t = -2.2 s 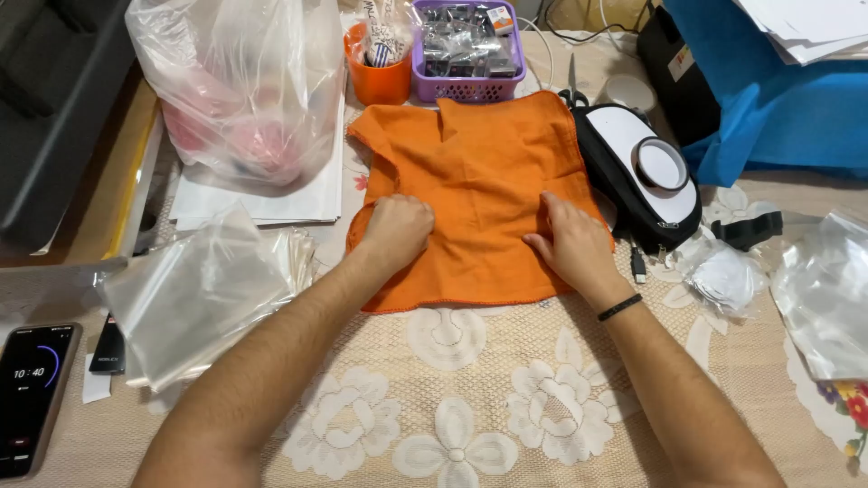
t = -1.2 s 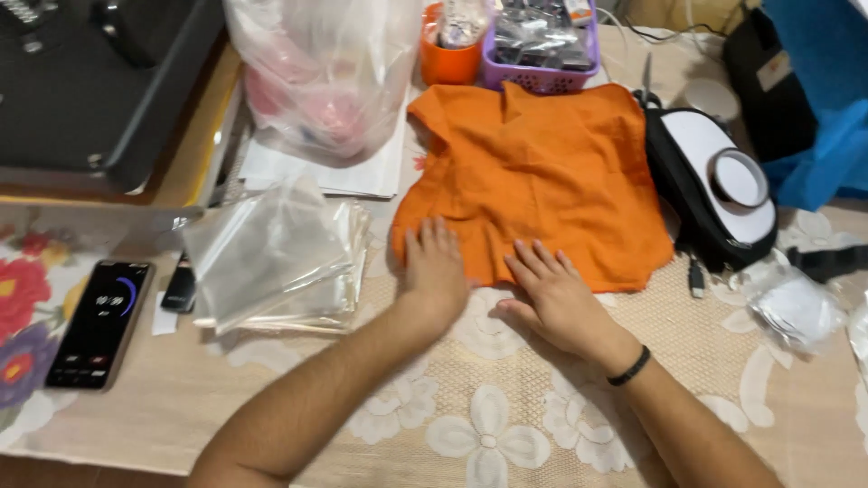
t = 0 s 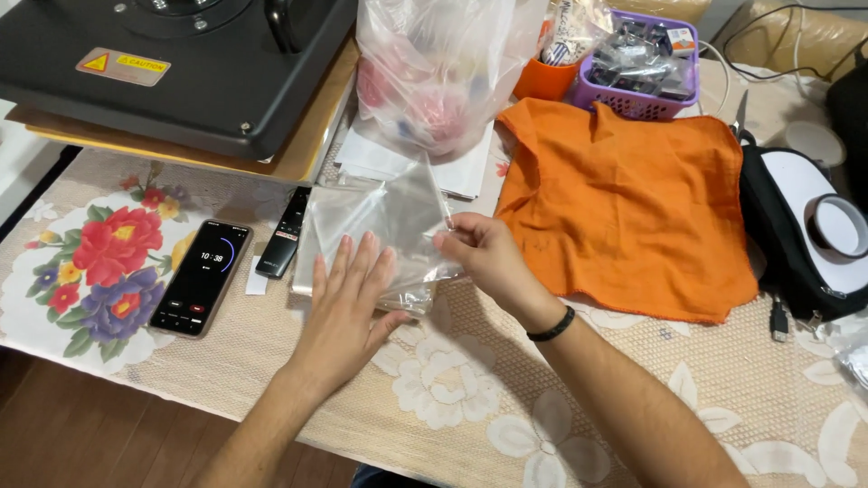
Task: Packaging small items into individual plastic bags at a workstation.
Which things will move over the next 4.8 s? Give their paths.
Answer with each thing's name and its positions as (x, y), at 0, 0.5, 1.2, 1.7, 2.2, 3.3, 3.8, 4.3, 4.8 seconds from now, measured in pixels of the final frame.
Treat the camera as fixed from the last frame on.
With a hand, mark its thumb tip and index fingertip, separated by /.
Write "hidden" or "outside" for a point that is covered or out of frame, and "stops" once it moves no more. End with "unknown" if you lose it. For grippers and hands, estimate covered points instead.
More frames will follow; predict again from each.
small packet of clear plastic bags: (387, 233) (591, 349) (629, 376) (574, 356) (565, 378) (570, 383) (580, 378) (575, 365) (558, 369)
left hand: (414, 313)/(392, 251) (549, 375)/(561, 334) (550, 348)/(582, 349) (535, 336)/(536, 319) (536, 340)/(533, 335) (534, 353)/(526, 350) (536, 347)/(545, 345) (555, 353)/(571, 348) (637, 362)/(636, 341)
right hand: (433, 240)/(432, 236) (648, 349)/(639, 341) (685, 397)/(700, 397) (620, 377)/(610, 354) (563, 316)/(545, 289) (558, 358)/(560, 351) (590, 379)/(585, 365) (689, 368)/(676, 365) (667, 369)/(671, 329)

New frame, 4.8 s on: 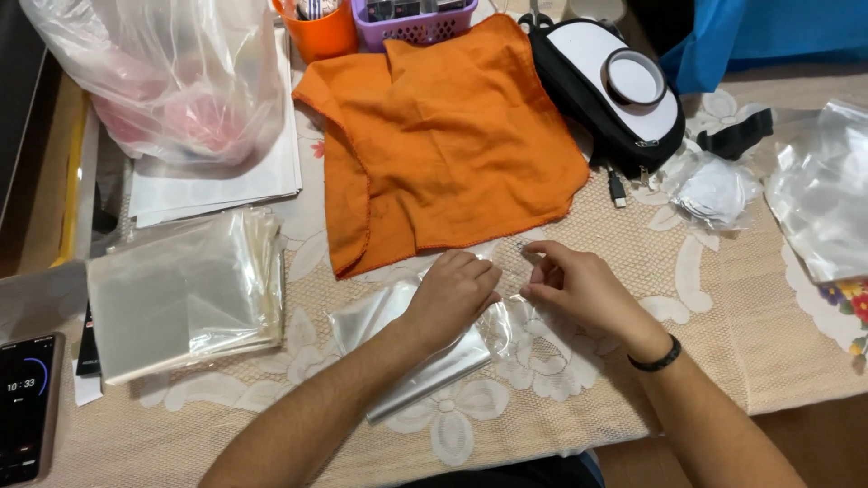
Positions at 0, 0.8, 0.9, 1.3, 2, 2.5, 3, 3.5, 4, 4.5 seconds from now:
small packet of clear plastic bags: (423, 342) (413, 342) (411, 344) (420, 349) (424, 346) (421, 349) (412, 339) (414, 330) (417, 329) (430, 321)
left hand: (503, 297)/(498, 276) (481, 265)/(492, 253) (476, 268)/(490, 251) (497, 280)/(492, 271) (495, 268)/(486, 271) (498, 258)/(490, 252) (505, 310)/(497, 310) (495, 312)/(481, 318) (488, 316)/(478, 321) (505, 315)/(497, 287)
right hand: (526, 294)/(521, 253) (519, 279)/(508, 250) (517, 282)/(505, 250) (515, 296)/(498, 270) (508, 287)/(505, 291) (516, 309)/(508, 307) (509, 312)/(515, 314) (510, 307)/(528, 305) (498, 293)/(515, 299) (516, 268)/(513, 259)

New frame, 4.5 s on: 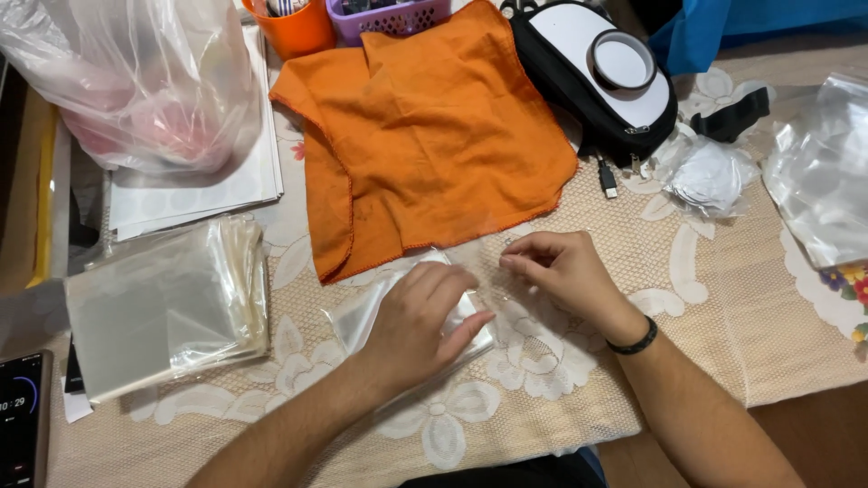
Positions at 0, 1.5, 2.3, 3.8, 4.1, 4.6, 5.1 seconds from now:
small packet of clear plastic bags: (414, 323) (421, 344) (423, 343) (422, 344) (420, 344) (425, 332) (415, 325)
left hand: (488, 314)/(480, 285) (514, 258)/(487, 258) (497, 255)/(484, 264) (485, 275)/(480, 275) (465, 277)/(464, 278) (449, 284)/(474, 295) (381, 294)/(388, 298)
right hand: (502, 264)/(499, 254) (516, 258)/(512, 261) (507, 267)/(505, 268) (505, 262)/(515, 268) (532, 233)/(539, 240) (508, 326)/(504, 316) (417, 182)/(405, 172)

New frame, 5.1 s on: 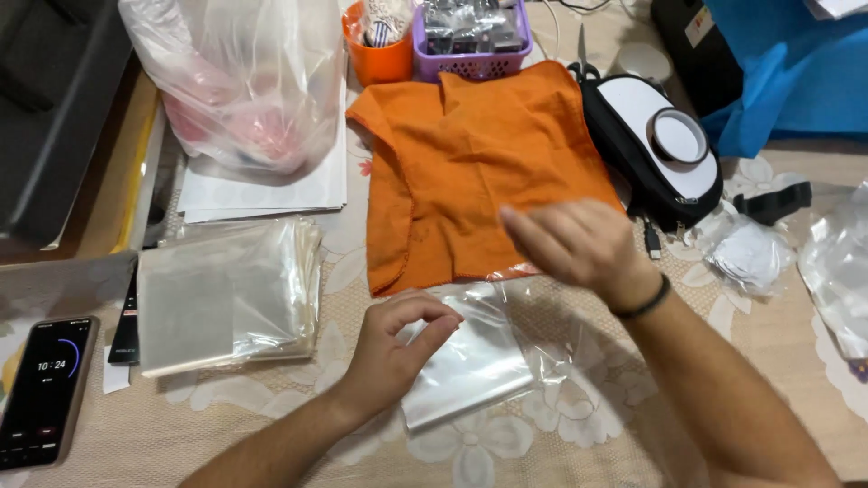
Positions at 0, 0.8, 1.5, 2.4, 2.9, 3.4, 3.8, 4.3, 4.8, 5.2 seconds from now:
small packet of clear plastic bags: (464, 352) (464, 352) (464, 352) (479, 361) (479, 363) (473, 372) (471, 370) (475, 371) (476, 365) (473, 363)
left hand: (457, 321)/(460, 326) (394, 327)/(393, 333) (399, 322)/(398, 329) (455, 383)/(443, 313) (451, 381)/(441, 310) (560, 311)/(576, 306) (561, 318)/(552, 302) (552, 323)/(544, 308) (460, 358)/(440, 309) (445, 361)/(418, 302)
right hand: (505, 222)/(502, 212) (488, 56)/(491, 69) (473, 65)/(482, 68) (558, 341)/(568, 291) (576, 365)/(583, 339) (592, 352)/(601, 334) (602, 346)/(599, 335) (560, 336)/(541, 345) (551, 297)/(539, 298) (511, 325)/(498, 277)

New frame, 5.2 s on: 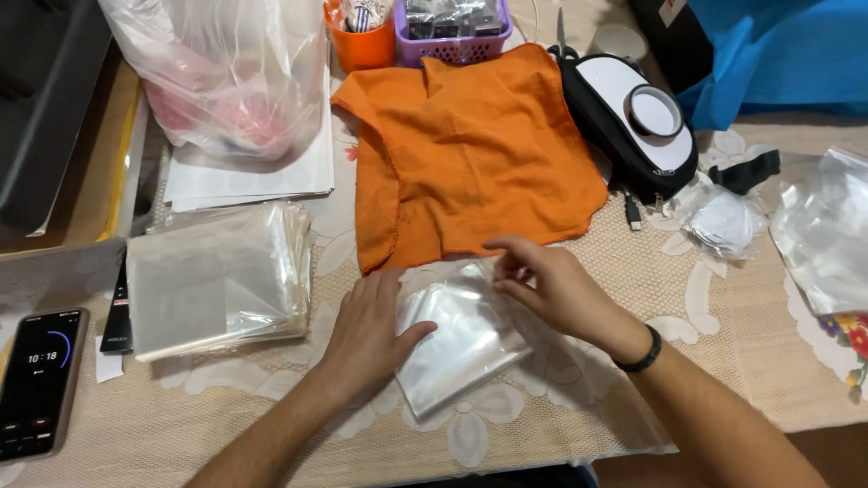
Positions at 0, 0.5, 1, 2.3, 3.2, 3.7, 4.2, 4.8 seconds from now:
small packet of clear plastic bags: (461, 332) (377, 267) (399, 255) (398, 253) (388, 265) stops
folded bunch of clear plastic bags: hidden (851, 242) (851, 242) (851, 242) (843, 232) (833, 226) (835, 224) (738, 281)
large crumpled clear plastic bag: (823, 233) (823, 233) outside outside outside outside outside (773, 215)
left hand: (433, 329)/(404, 274) (365, 249)/(332, 207) (427, 271)/(405, 222) (458, 306)/(433, 266) (822, 272)/(787, 243) (825, 266)/(783, 237) (839, 267)/(792, 238) (669, 300)/(656, 262)
right hand: (495, 289)/(480, 244) (536, 227)/(538, 193) outside outside outside outside outside (816, 308)/(817, 315)

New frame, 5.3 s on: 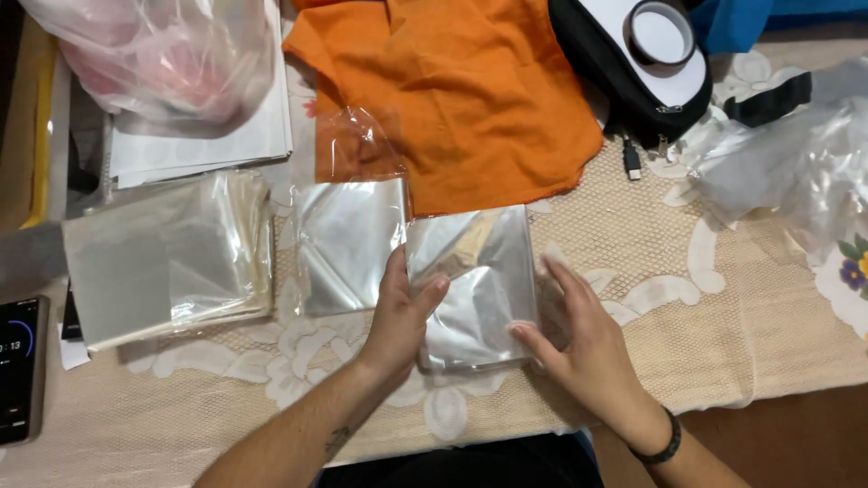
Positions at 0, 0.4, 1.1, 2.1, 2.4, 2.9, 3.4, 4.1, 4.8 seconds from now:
folded bunch of clear plastic bags: (472, 287) (477, 296) (480, 292) (513, 283) (511, 283) (517, 291) (543, 311) (532, 316) (532, 316)
left hand: (444, 278)/(425, 234) (445, 284)/(423, 227) (451, 276)/(427, 233) (482, 288)/(437, 244) (490, 289)/(438, 241) (500, 300)/(442, 232) (441, 319)/(397, 247) (486, 352)/(481, 303) (454, 383)/(453, 344)
right hand: (514, 330)/(550, 257) (481, 312)/(513, 243) (468, 382)/(489, 272) (487, 322)/(512, 274) (485, 333)/(512, 274) (520, 317)/(524, 276) (633, 292)/(631, 309) (493, 191)/(512, 148) (459, 306)/(444, 250)

